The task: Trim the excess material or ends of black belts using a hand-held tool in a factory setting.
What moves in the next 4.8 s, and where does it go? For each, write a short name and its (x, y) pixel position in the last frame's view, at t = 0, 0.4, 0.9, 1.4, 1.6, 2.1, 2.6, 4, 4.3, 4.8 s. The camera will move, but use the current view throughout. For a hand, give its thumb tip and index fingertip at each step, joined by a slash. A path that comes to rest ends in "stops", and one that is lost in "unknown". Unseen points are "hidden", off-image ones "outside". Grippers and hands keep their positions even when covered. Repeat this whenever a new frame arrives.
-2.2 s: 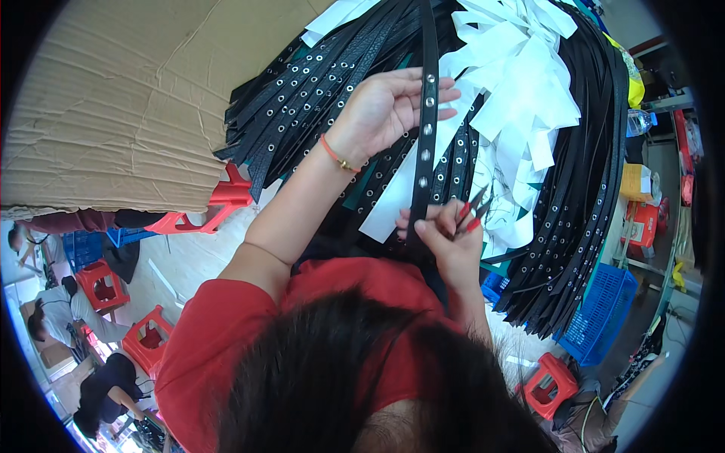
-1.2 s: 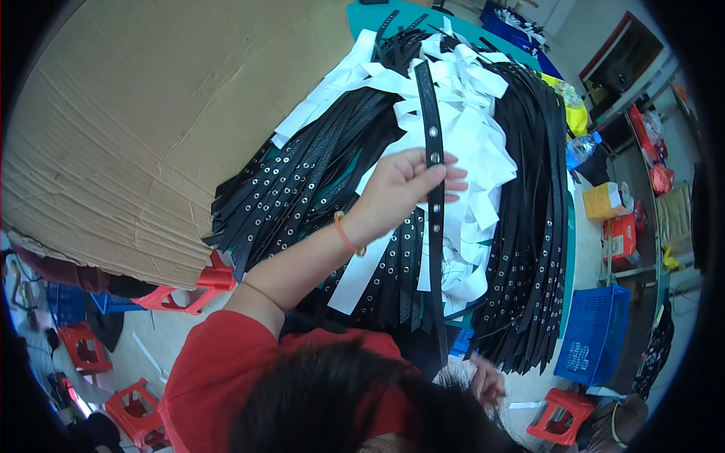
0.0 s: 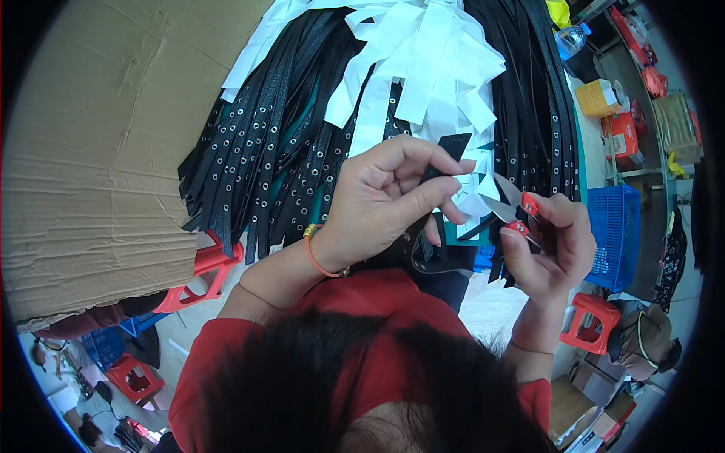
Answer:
red-handled thread snips: (520, 215) (500, 207) (509, 207) (527, 181) (519, 193) (523, 169) (488, 161) (478, 184) (475, 178) (513, 139)
black belt with metal eyelets: (421, 232) (431, 226) (439, 222) (444, 225) (439, 225) (449, 203) (445, 213) (434, 205) (430, 201) (438, 191)
left hand: (448, 183)/(451, 161) (452, 172)/(452, 172) (456, 171)/(454, 171) (462, 183)/(469, 156) (461, 181)/(465, 162) (458, 168)/(470, 150) (452, 179)/(457, 146) (445, 161)/(446, 159) (440, 158)/(441, 156) (445, 148)/(448, 147)
right hand: (501, 228)/(535, 206) (486, 217)/(520, 207) (504, 208)/(523, 202) (522, 195)/(533, 184) (508, 202)/(527, 189) (485, 184)/(500, 166) (469, 168)/(467, 167) (473, 197)/(489, 180) (472, 190)/(487, 180) (507, 147)/(507, 152)

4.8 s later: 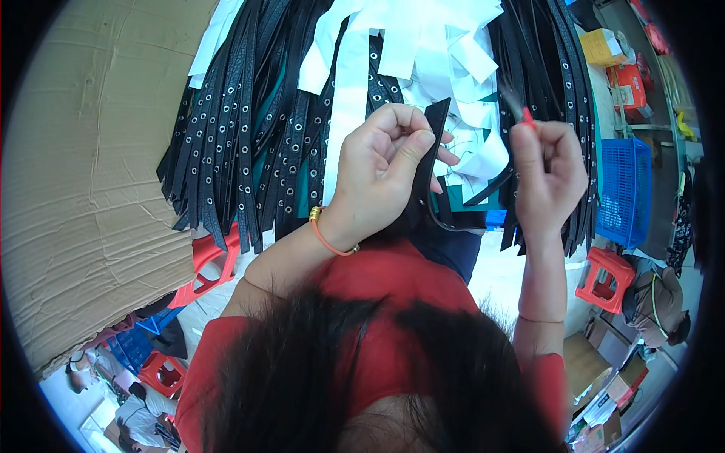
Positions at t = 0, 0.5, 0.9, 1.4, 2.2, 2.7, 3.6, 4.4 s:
red-handled thread snips: (524, 116) (538, 178) (539, 213) (505, 220) (488, 195) (483, 180) (528, 170) (543, 180)
black belt with metal eyelets: (420, 195) (458, 189) (465, 193) (447, 191) (419, 215) (423, 210) (462, 177) (458, 183)
left hand: (427, 134)/(432, 131) (405, 152)/(367, 54) (450, 179)/(417, 97) (449, 154)/(444, 111) (431, 144)/(435, 139) (438, 149)/(440, 145) (386, 109)/(358, 57) (372, 76)/(382, 84)
right hand: (516, 128)/(516, 132) (466, 194)/(502, 198) (466, 206)/(499, 218) (453, 203)/(482, 221) (485, 216)/(514, 206) (491, 199)/(509, 192) (455, 191)/(497, 195) (486, 209)/(518, 207)

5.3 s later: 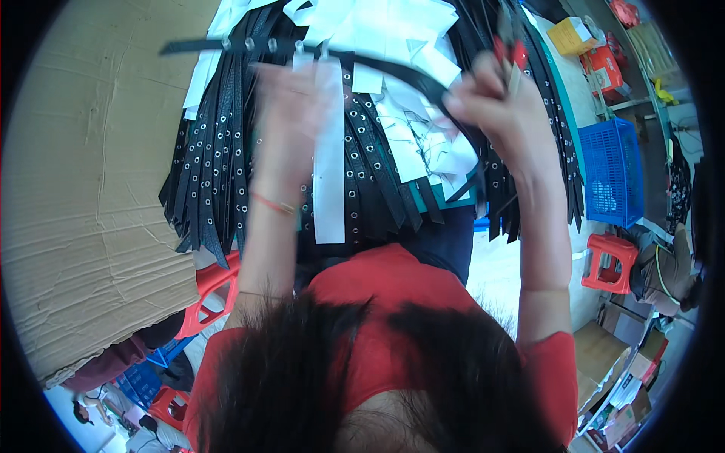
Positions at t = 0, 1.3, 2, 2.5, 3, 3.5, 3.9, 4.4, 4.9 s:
red-handled thread snips: (510, 51) (525, 185) (637, 164) (601, 214) (281, 208) (330, 201) (438, 252) (438, 234) (438, 212)
black belt with metal eyelets: (436, 93) (390, 57) (563, 12) hidden hidden hidden hidden hidden hidden
black belt with metal eyelets: hidden hidden hidden hidden (184, 133) (233, 130) (278, 113) (332, 116) (384, 190)
left hand: (319, 102)/(333, 83) outside outside (244, 140)/(224, 121) (195, 154)/(215, 141) (233, 132)/(263, 116) (232, 66)/(257, 59) (259, 16)/(282, 8) (336, 102)/(365, 79)
right hand: (457, 103)/(495, 96) (482, 228)/(507, 215) (617, 149)/(630, 160) (592, 179)/(584, 172) (273, 247)/(282, 234) (309, 235)/(325, 225) (402, 265)/(414, 260) (491, 249)/(480, 249) (407, 208)/(390, 226)

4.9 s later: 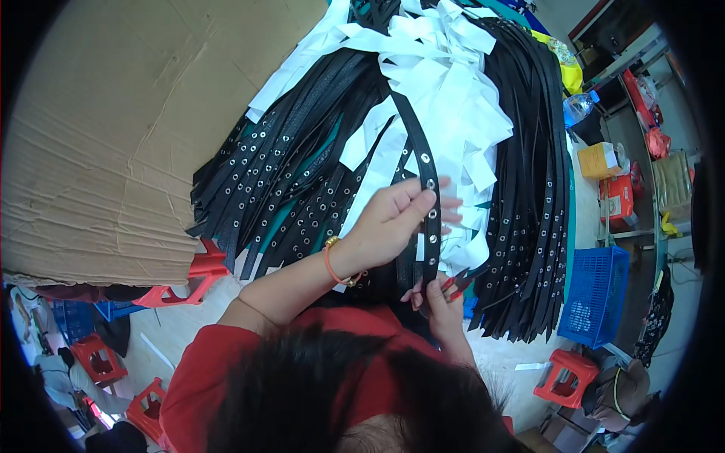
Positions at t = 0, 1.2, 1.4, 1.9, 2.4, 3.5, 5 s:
red-handled thread snips: (455, 287) (476, 238) (474, 236) (471, 240) (475, 258) (471, 277) (481, 220)
black belt with metal eyelets: (431, 260) (448, 222) (451, 220) (450, 227) (452, 233) (437, 249) (447, 217)
left hand: (435, 194)/(452, 182) (446, 210)/(445, 209) (446, 209)/(446, 208) (446, 213)/(445, 211) (456, 215)/(450, 195) (458, 201)/(460, 176) (454, 194)/(452, 192)
right hand: (434, 278)/(415, 287) (472, 247)/(491, 244) (469, 245)/(487, 245) (468, 244)/(484, 248) (437, 266)/(460, 272) (425, 266)/(452, 274) (476, 227)/(494, 220)

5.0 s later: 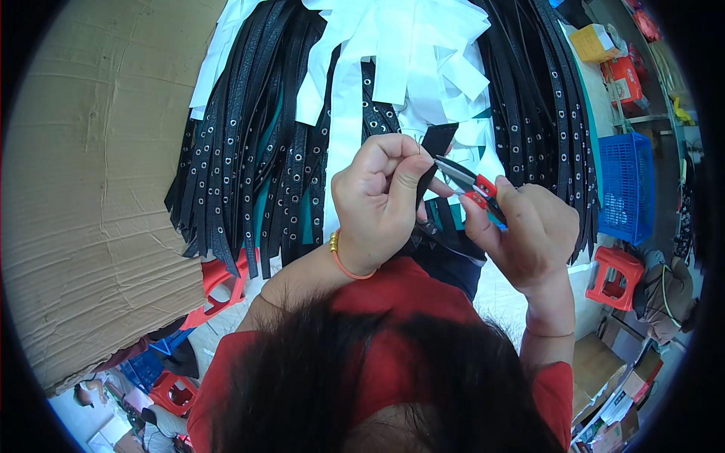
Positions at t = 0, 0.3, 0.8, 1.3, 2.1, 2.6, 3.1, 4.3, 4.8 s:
red-handled thread snips: (478, 189) (506, 174) (503, 201) (507, 199) (473, 99) (452, 203) (481, 253) (646, 232) (619, 253)
black belt with metal eyelets: (420, 198) (422, 220) (447, 240) (456, 238) (455, 209) (381, 160) (369, 144) (634, 77) (569, 22)
left hand: (421, 158)/(421, 154) (419, 151)/(423, 144) (398, 167)/(370, 89) (368, 104)/(379, 109) (460, 244)/(466, 228) (328, 106)/(348, 94) outside outside (258, 211)/(229, 188)
right hand: (473, 201)/(499, 188) (485, 195)/(490, 191) (454, 220)/(485, 217) (462, 228)/(494, 218) (410, 116)/(439, 135) (440, 204)/(438, 227) (460, 289)/(470, 276) (627, 231)/(637, 235) (610, 239)/(611, 239)

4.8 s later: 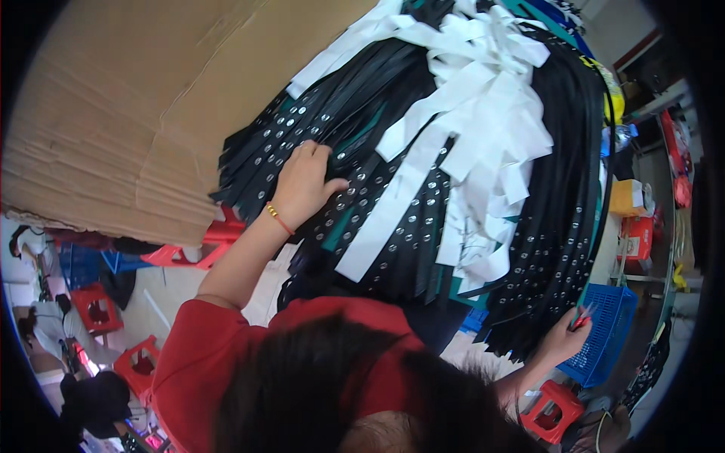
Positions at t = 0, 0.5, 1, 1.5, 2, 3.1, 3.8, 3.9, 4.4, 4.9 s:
red-handled thread snips: (581, 320) (442, 279) (435, 237) (447, 245) (458, 261) hidden (444, 327) (480, 315) (532, 260) (520, 256)
black belt with metal eyelets: hidden hidden (386, 135) (387, 159) (402, 172) (444, 210) (429, 266) (428, 268) (452, 271) (471, 237)
left hand: (340, 182)/(330, 152) (323, 166)/(319, 159) (390, 137)/(403, 136) (389, 201)/(404, 202) (415, 217)/(423, 205) (454, 105)/(461, 104) (467, 202)/(483, 182) (466, 211)/(482, 194) (480, 234)/(487, 204) (479, 224)/(479, 221)
right hand: (577, 308)/(577, 311) (428, 258)/(432, 270) (387, 238)/(413, 244) (409, 249)/(426, 254) (409, 266)/(433, 270) (461, 363)/(463, 368) (424, 304)/(442, 318) (449, 293)/(466, 308) (485, 240)/(510, 256) (510, 261)/(511, 261)

